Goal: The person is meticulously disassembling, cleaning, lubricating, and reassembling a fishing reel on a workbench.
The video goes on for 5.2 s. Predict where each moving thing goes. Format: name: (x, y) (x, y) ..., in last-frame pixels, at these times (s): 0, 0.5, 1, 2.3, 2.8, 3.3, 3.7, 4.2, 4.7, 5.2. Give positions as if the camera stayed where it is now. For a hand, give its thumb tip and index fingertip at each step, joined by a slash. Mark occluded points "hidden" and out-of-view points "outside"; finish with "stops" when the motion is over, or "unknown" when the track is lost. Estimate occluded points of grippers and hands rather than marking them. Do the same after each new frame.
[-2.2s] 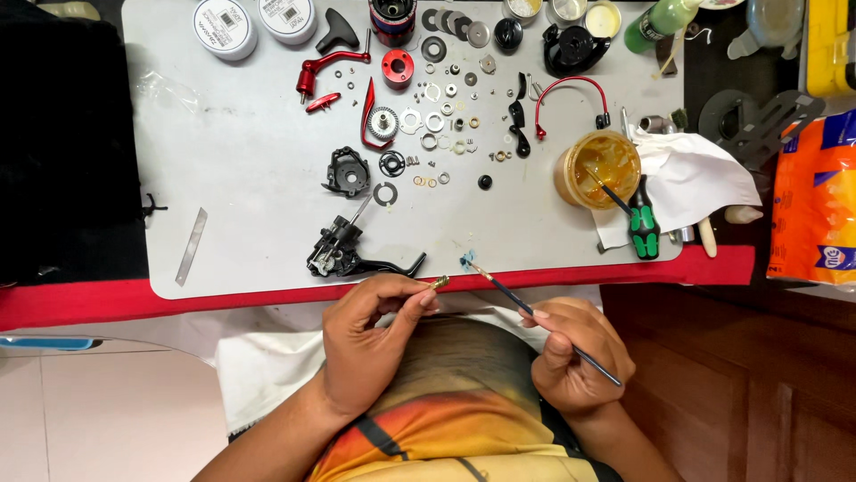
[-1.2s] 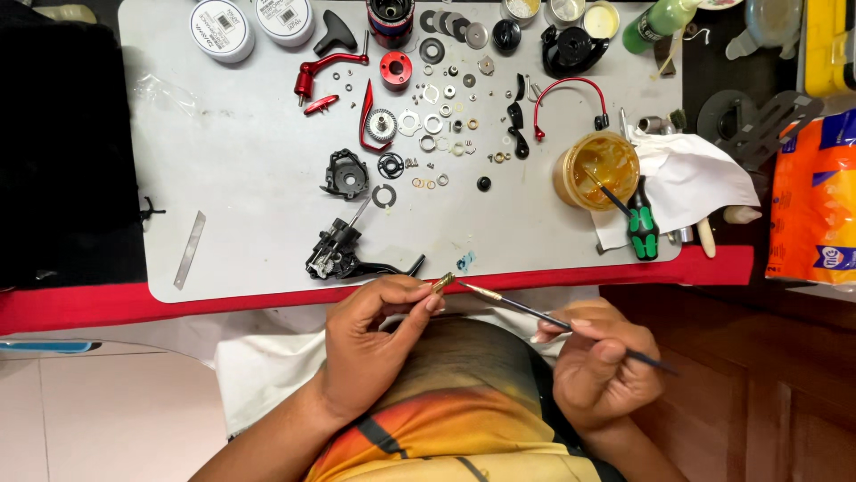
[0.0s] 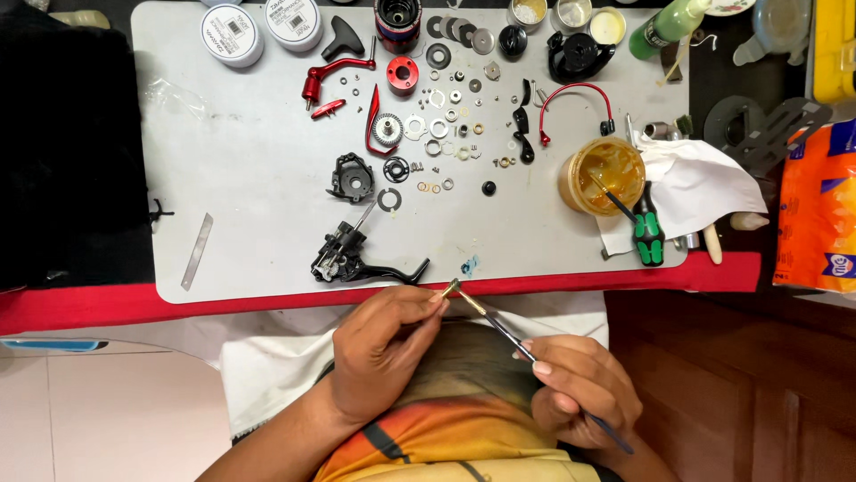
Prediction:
thin black-handled paintbrush: (543, 367) (551, 318) (576, 323) (545, 360) (550, 363) (551, 368) (559, 322) (545, 317) (560, 341) (548, 359)
right hand: (562, 392)/(547, 370) (564, 328)/(549, 312) (606, 329)/(581, 321) (571, 386)/(554, 362) (573, 386)/(557, 365) (571, 393)/(554, 366) (578, 332)/(559, 316) (559, 328)/(545, 314) (591, 355)/(569, 340) (568, 379)/(551, 358)

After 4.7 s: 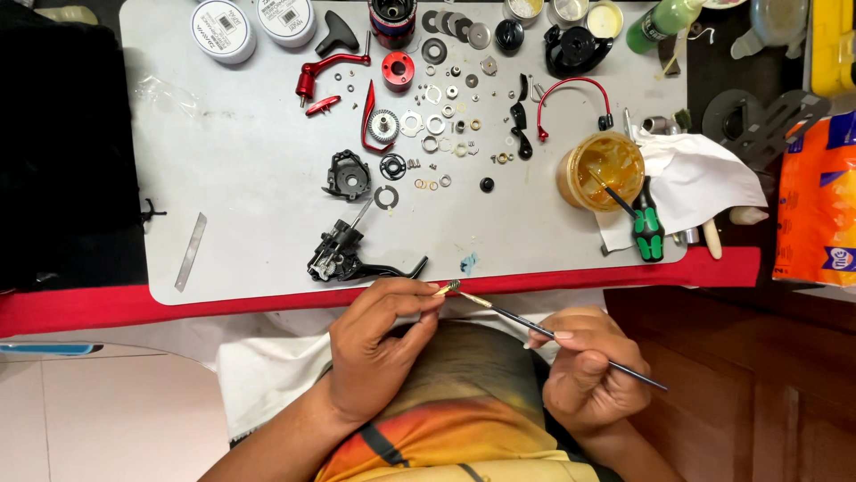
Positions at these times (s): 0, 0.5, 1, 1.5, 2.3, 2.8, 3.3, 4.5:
thin black-handled paintbrush: (560, 339) (548, 357) (549, 362) (539, 320) (545, 351) (538, 368) stops
left hand: (434, 304)/(438, 302) (434, 306)/(435, 301) (435, 308)/(436, 305) (432, 294)/(429, 294) (436, 301)/(430, 301) (437, 303)/(431, 300) (437, 302)/(431, 301) (440, 316)/(439, 324)
right hand: (592, 353)/(569, 337) (569, 376)/(552, 356) (571, 381)/(553, 361) (550, 332)/(534, 316) (567, 373)/(552, 351) (559, 394)/(546, 369) stops

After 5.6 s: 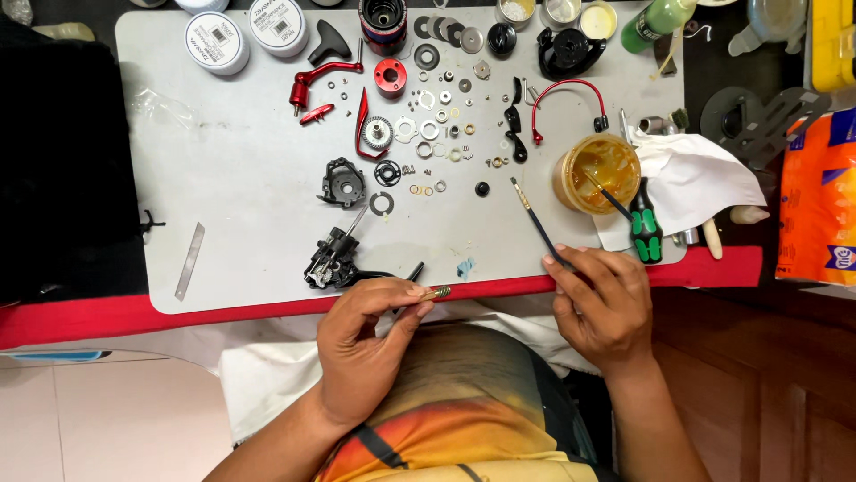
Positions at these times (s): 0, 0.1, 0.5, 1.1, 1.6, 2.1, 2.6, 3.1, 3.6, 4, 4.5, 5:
thin black-handled paintbrush: (552, 250) (552, 249) (520, 202) stops
small brass pinion gear: (436, 293) (437, 295) (444, 302) (424, 311) (480, 250) (475, 256) (465, 246) (442, 247) (433, 257) (437, 259) (422, 239) (410, 224)
black fishing reel body with shaft and foot: (334, 262) (334, 262) (334, 262) (334, 262) (342, 262) (364, 270) (395, 260) (397, 260) (408, 265) (412, 266) (398, 261) (408, 264)
left hand: (426, 305)/(415, 302) (427, 306)/(416, 304) (433, 313)/(426, 309) (407, 337)/(401, 318) (370, 254)/(330, 241) (383, 277)/(369, 245) (413, 269)/(402, 234) (417, 262)/(410, 229) (430, 267)/(427, 235) (429, 267)/(429, 238) (417, 253)/(407, 227) (389, 275)/(404, 225)
right hand: (564, 281)/(547, 261) (562, 280)/(544, 261) (530, 309)/(533, 299) (441, 313)/(435, 299) (481, 262)/(489, 248) (481, 264)/(487, 243) (471, 251)/(480, 232) (451, 251)/(452, 236) (436, 261)/(436, 249) (436, 259)/(439, 252) (462, 275)/(467, 243) (464, 270)/(468, 236)

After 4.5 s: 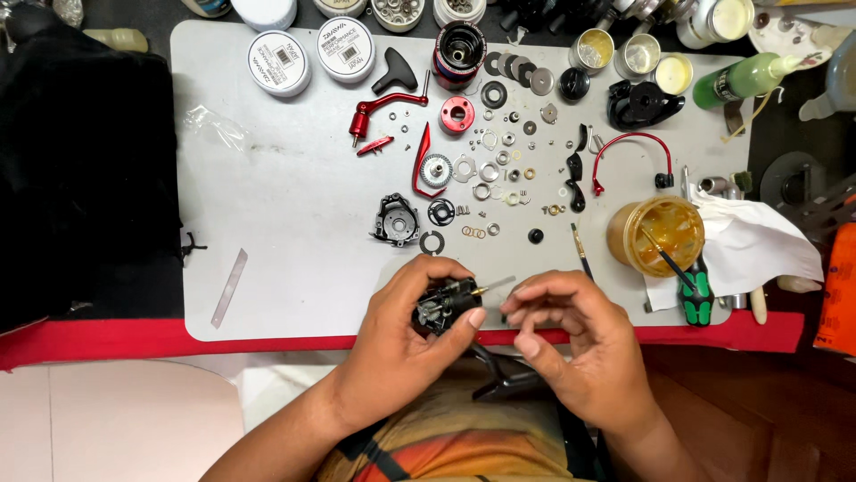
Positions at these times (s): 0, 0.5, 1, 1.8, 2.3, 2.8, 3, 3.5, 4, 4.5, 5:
thin black-handled paintbrush: (588, 272) (588, 272) (588, 272) (588, 272) (616, 300) (629, 334) (618, 349) (662, 380) (634, 345) (624, 337) (636, 317)
small brass pinion gear: (477, 291) (459, 267) (425, 282) (415, 265) stops
black fishing reel body with shaft and foot: (448, 308) (453, 306) (429, 318) (420, 299) stops
round silver drive gear: (436, 170) (436, 170) (436, 170) (436, 170) (442, 165) (487, 334) (497, 377) (493, 377) (492, 366) (494, 365) (498, 360)
left hand: (478, 312)/(467, 281) (445, 330)/(461, 275) (425, 352)/(429, 275) (426, 230)/(422, 207) (442, 170)/(425, 168) (479, 341)/(471, 326) (496, 396)/(487, 375) (499, 399)/(495, 363) (495, 393)/(493, 353) (494, 382)/(493, 354) (502, 381)/(501, 345)
right hand: (520, 335)/(524, 298) (515, 322)/(521, 287) (490, 315)/(483, 299) (474, 300)/(468, 267) (600, 317)/(615, 295) (617, 336)/(612, 310) (602, 356)/(598, 320) (632, 375)/(624, 360) (616, 341)/(595, 334) (602, 332)/(578, 324) (625, 313)/(604, 313)

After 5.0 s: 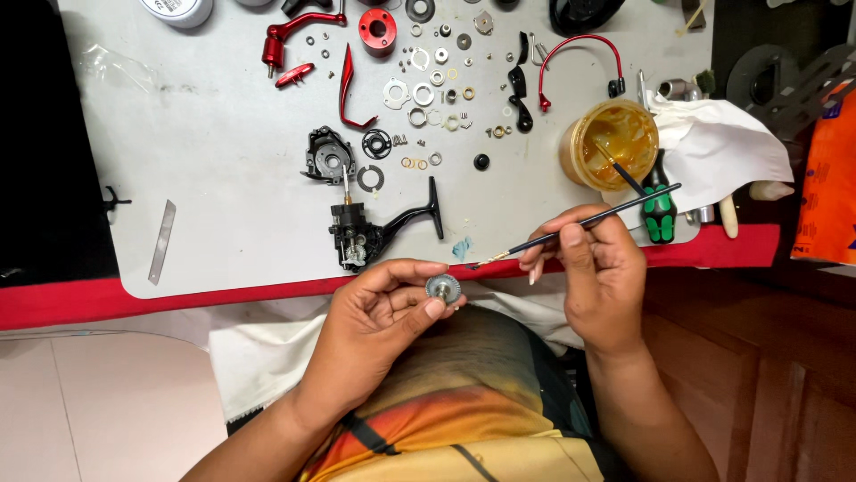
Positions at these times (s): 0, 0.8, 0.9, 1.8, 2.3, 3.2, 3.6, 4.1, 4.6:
thin black-handled paintbrush: (575, 226) (582, 270) (581, 272) (609, 301) (593, 268) (602, 281) (596, 288) (597, 290) (607, 292)
round silver drive gear: (443, 289) (466, 273) (466, 273) (464, 275) (464, 271) (462, 271) (458, 274) (457, 275) (464, 276)
left hand: (442, 307)/(442, 273) (463, 277)/(456, 260) (464, 279)/(457, 259) (474, 299)/(455, 267) (465, 289)/(465, 254) (465, 291)/(456, 260) (461, 289)/(441, 267) (458, 287)/(433, 277) (473, 302)/(440, 285)
right hand: (568, 227)/(551, 231) (594, 275)/(584, 269) (591, 276)/(580, 269) (590, 296)/(588, 289) (598, 273)/(584, 268) (589, 280)/(583, 277) (585, 289)/(582, 283) (584, 289)/(578, 284) (592, 288)/(585, 284)

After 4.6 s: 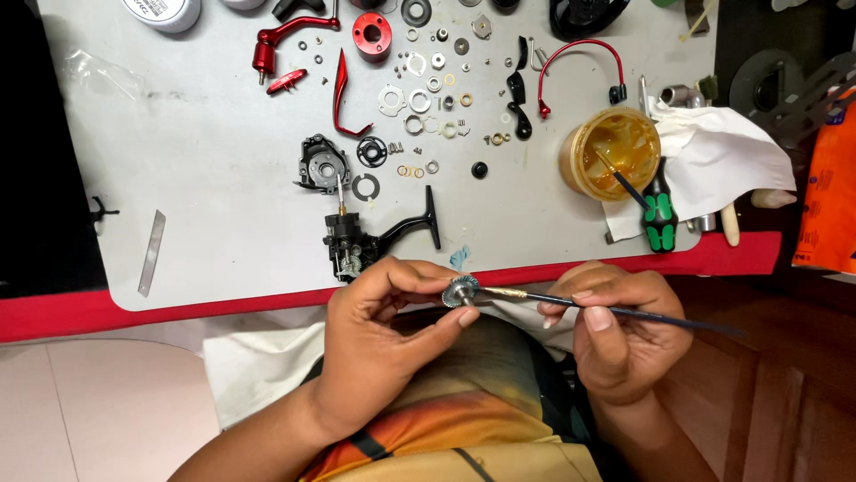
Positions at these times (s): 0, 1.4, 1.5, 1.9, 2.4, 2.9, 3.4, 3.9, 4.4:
thin black-handled paintbrush: (609, 309) (589, 290) (585, 289) (601, 300) (607, 321) (608, 339) (605, 358) (523, 360) (583, 361)
left hand: (471, 317)/(437, 299) (459, 312)/(450, 279) (462, 313)/(451, 283) (463, 312)/(447, 285) (462, 311)/(444, 286) (462, 311)/(443, 287) (461, 311)/(436, 287) (461, 306)/(432, 291) (460, 310)/(440, 283)
right hand: (592, 303)/(585, 298) (594, 295)/(580, 290) (588, 295)/(577, 288) (597, 305)/(588, 299) (596, 324)/(590, 317) (588, 332)/(577, 325) (580, 344)/(569, 337) (520, 373)/(520, 359) (563, 356)/(561, 343)

